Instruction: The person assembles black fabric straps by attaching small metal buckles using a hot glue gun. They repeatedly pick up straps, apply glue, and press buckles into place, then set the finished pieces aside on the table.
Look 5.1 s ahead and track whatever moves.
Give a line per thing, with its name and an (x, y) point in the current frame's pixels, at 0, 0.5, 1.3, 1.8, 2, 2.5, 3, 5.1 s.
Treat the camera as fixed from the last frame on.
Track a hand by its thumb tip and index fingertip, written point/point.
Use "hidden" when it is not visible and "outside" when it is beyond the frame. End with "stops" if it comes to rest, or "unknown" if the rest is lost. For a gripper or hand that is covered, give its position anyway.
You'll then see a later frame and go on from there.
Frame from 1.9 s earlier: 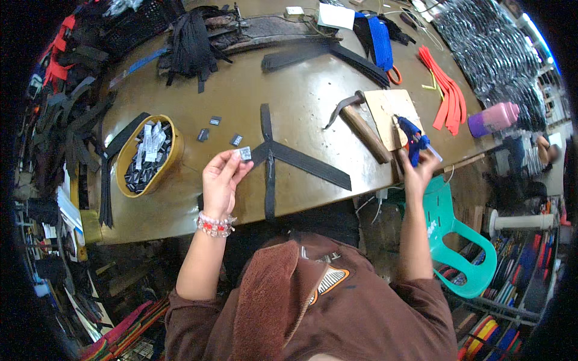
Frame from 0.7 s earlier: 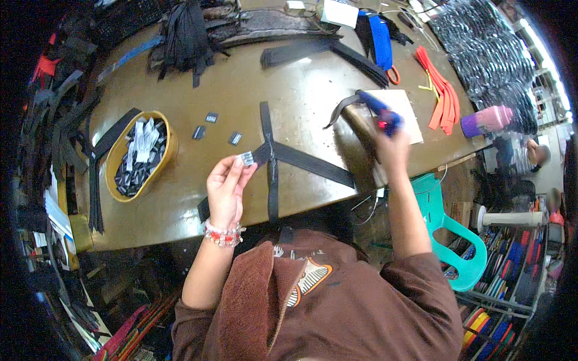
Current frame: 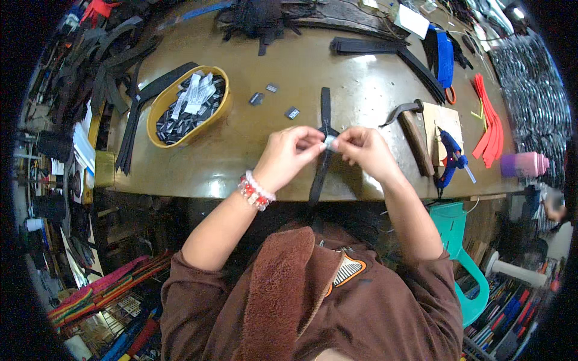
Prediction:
wooden-handled hammer: (414, 137) (414, 137) (414, 137) (413, 130) (418, 135) (373, 150) (404, 120) (402, 120)
small black and white label: (330, 143) (334, 135) (330, 135) (350, 156) (350, 156) (350, 156) (271, 88) hidden
narrow black strap: (326, 125) (326, 125) (335, 115) (347, 113) (347, 113) (347, 113) (217, 65) (140, 77)
V-shaped black strap: (332, 134) (332, 134) (332, 134) (332, 134) (332, 134) (332, 134) (249, 89) (137, 97)
left hand: (321, 150)/(322, 144) (310, 147)/(324, 136) (314, 116)/(321, 115) (346, 189)/(344, 149) (353, 210)/(358, 169) (349, 207)/(355, 174) (213, 71)/(214, 68) unknown
right hand: (333, 147)/(337, 151) (342, 142)/(343, 133) (341, 160)/(334, 148) (408, 141)/(414, 114) (405, 152)/(416, 123) (375, 163)/(378, 135) (405, 133)/(413, 113) (404, 134)/(411, 116)

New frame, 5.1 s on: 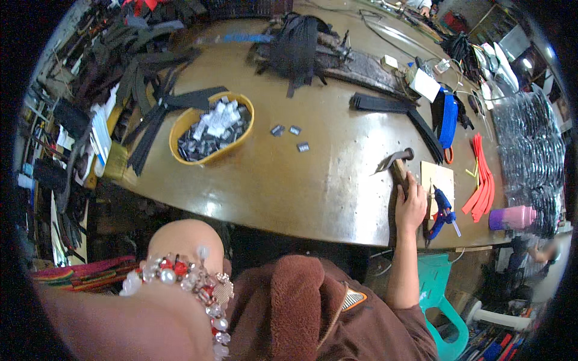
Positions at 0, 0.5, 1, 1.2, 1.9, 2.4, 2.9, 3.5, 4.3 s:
wooden-handled hammer: (402, 176) (399, 176) (396, 174) (398, 176) (394, 155) (395, 157) (396, 156) (391, 157) (390, 155)
narrow black strap: (168, 85) (168, 85) (168, 85) (168, 85) (168, 85) (168, 85) (157, 90) hidden hidden
right hand: (401, 188)/(410, 172) (399, 191)/(408, 175) (397, 190)/(406, 175) (397, 189)/(407, 173) (391, 168)/(402, 152) (395, 167)/(403, 153) (396, 167)/(404, 154) (389, 169)/(398, 158) (388, 167)/(398, 155)

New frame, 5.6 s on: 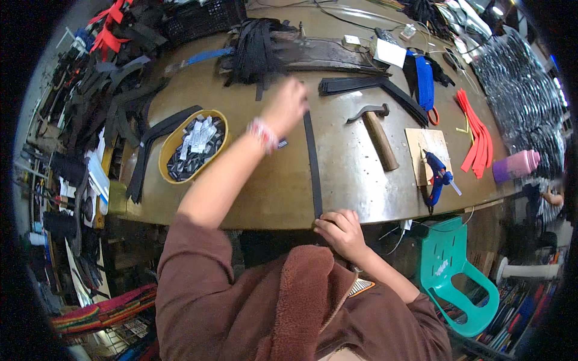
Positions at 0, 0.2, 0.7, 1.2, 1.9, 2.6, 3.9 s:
blue hot glue gun: (437, 171) (437, 171) (439, 171) (345, 161) (446, 160) (441, 167) (441, 167)
V-shaped black strap: hidden hidden hidden hidden hidden (389, 81) (328, 146)
left hand: (307, 94)/(303, 83) (318, 177)/(315, 146) unknown
right hand: (321, 234)/(320, 225) (318, 232)/(319, 224) (428, 181)/(441, 173) (351, 177)/(359, 163) (440, 165)/(445, 162) (386, 89)/(395, 84) (345, 163)/(350, 152)

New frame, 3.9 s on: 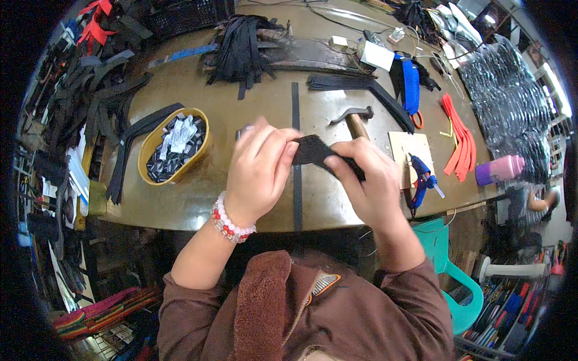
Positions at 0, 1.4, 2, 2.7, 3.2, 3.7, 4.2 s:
blue hot glue gun: (422, 175) (329, 166) (369, 153) (426, 177) stops
narrow black strap: (297, 168) (297, 168) (297, 168) (297, 168) (297, 156) (299, 158) (294, 135)
V-shaped black strap: (312, 149) (299, 164) stops
small black and white label: (262, 139) (262, 139) (262, 139) (316, 185) (304, 163) (307, 162) (303, 161)
left hand: (288, 149)/(288, 135) (289, 165)/(290, 151) (290, 167)/(293, 154) (314, 187)/(310, 183) (298, 233)/(301, 208) (293, 166)/(297, 161) (295, 145)/(288, 144)
right hand: (329, 166)/(334, 155) (332, 183)/(341, 167) (368, 163)/(374, 152) (323, 185)/(321, 177) (302, 160)/(306, 156) (315, 182)/(307, 169) (314, 178)/(306, 169)

